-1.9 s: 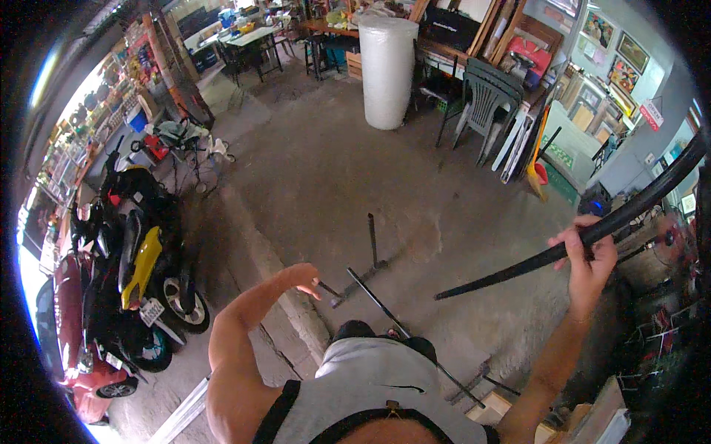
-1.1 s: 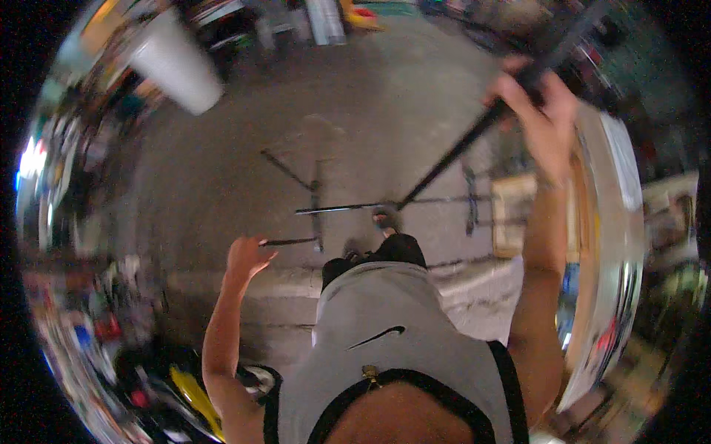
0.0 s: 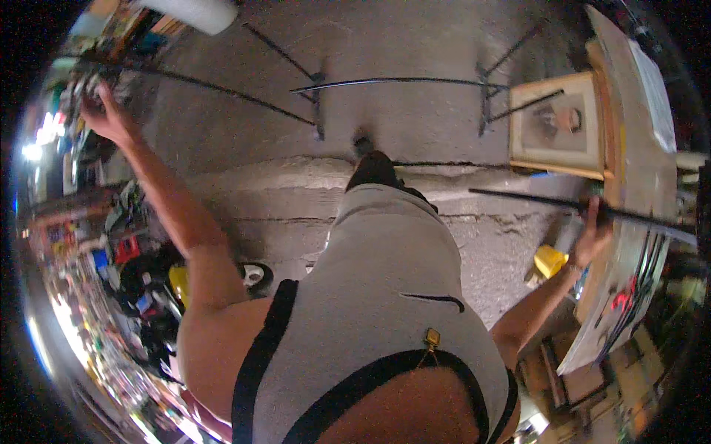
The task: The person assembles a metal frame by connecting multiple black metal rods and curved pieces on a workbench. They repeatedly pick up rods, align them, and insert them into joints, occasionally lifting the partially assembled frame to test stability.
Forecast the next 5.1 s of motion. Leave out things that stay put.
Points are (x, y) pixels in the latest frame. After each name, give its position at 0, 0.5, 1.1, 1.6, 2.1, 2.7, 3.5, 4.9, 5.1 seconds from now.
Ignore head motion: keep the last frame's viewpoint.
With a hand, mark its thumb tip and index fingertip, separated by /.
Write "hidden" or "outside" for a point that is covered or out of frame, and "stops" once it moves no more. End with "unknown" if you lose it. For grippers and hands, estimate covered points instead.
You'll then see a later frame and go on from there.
black pole with curved hooked end: (594, 209) (586, 171) (560, 114) (557, 105) (556, 115) (578, 121) (561, 112) (578, 317) (578, 333)
straight black metal rod: (156, 72) (219, 74) (258, 109) (271, 109) (266, 110) (262, 113) (234, 111) hidden hidden
left hand: (104, 85)/(90, 93) (207, 58)/(214, 69) (258, 105)/(251, 106) (263, 111)/(251, 109) (262, 116)/(251, 114) (257, 118)/(248, 115) (214, 98)/(225, 85) unknown
right hand: (594, 198)/(594, 193) (586, 161)/(579, 163) (557, 101)/(555, 109) (553, 90)/(552, 96) (553, 100)/(553, 104) (547, 109)/(548, 113) (554, 99)/(553, 105) (565, 299)/(564, 298) (555, 317)/(554, 315)

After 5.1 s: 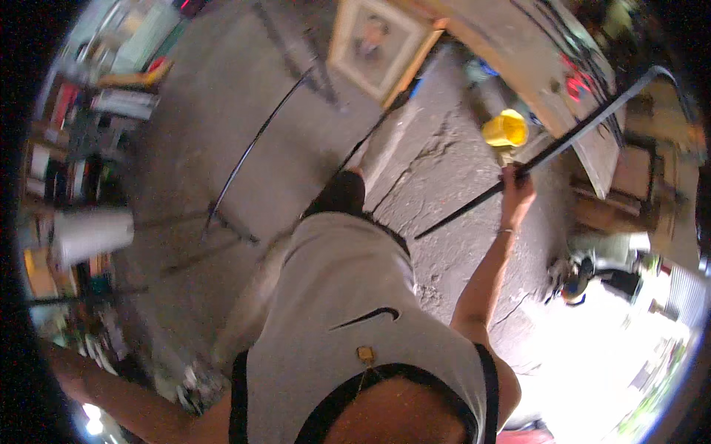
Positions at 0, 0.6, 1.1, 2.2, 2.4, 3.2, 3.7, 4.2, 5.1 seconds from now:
black pole with curved hooked end: (550, 150) (600, 189) (587, 132) (552, 89) (556, 78) (571, 76) (510, 90) (404, 122) (206, 144)
straight black metal rod: hidden outside (551, 61) (560, 59) (560, 59) (560, 59) (560, 59) (560, 59) hidden
black pole with curved hooked end: hidden (577, 41) (577, 41) (576, 38) (580, 20) outside (458, 82) (228, 319) (254, 345)
right hand: (509, 166)/(509, 165) (574, 234)/(575, 238) (590, 164)/(589, 167) (559, 100)/(562, 99) (566, 91)/(569, 92) (588, 102)/(583, 111) (529, 114)/(531, 122) (432, 141)/(444, 150) (218, 134)/(202, 134)

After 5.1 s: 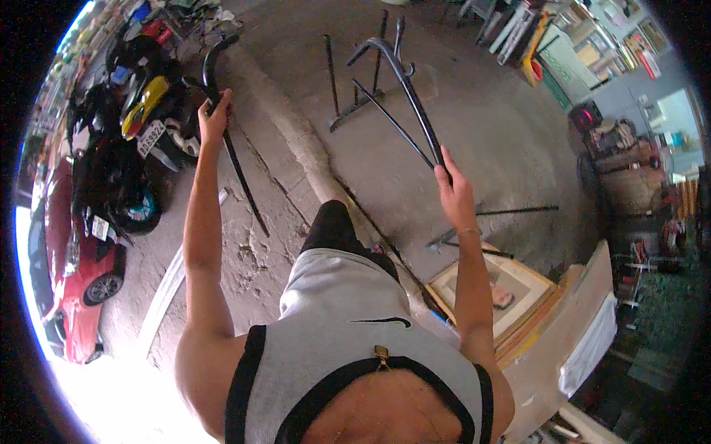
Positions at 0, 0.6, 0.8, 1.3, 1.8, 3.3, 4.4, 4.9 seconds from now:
black pole with curved hooked end: (434, 150) (389, 58) (389, 61) (383, 61) (386, 68) (396, 72) stops
black pole with curved hooked end: (226, 133) (276, 66) (290, 50) (308, 41) (311, 37) (296, 47) (290, 56) (293, 60)
left hand: (227, 91)/(228, 95) (293, 38)/(292, 33) (312, 30)/(311, 26) (326, 26)/(328, 28) (333, 28)/(332, 32) (324, 28)/(323, 32) stops
right hand: (439, 167)/(446, 147) (390, 61)/(391, 48) (394, 70)/(395, 57) (390, 74)/(390, 57) (399, 88)/(397, 71) (396, 74)/(392, 59) (395, 79)/(393, 65) (400, 78)/(396, 64)

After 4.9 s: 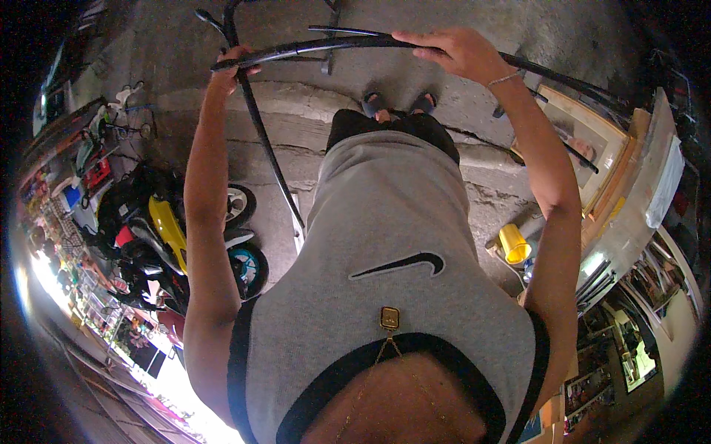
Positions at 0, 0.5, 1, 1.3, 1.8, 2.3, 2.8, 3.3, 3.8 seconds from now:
black pole with curved hooked end: (405, 41) (424, 71) (444, 77) (458, 83) (449, 81) (509, 106) (530, 125) (539, 129) (539, 129)
black pole with curved hooked end: (251, 105) (252, 94) (242, 90) (215, 108) (153, 81) (602, 28) (606, 47) (595, 42) (599, 43)
left hand: (241, 47)/(248, 52) (252, 54)/(256, 56) (239, 53)/(245, 55) (206, 66)/(215, 68) (165, 65)/(158, 61) (622, 57)/(606, 20) (626, 88)/(611, 69) (620, 83)/(605, 66) (616, 73)/(600, 58)
right hand: (421, 57)/(397, 38) (404, 79)/(386, 60) (404, 83)/(392, 58) (460, 100)/(464, 72) (559, 142)/(566, 129) (577, 152)/(587, 147) (577, 164)/(585, 151) (606, 94)/(615, 91) (588, 72)/(591, 73)

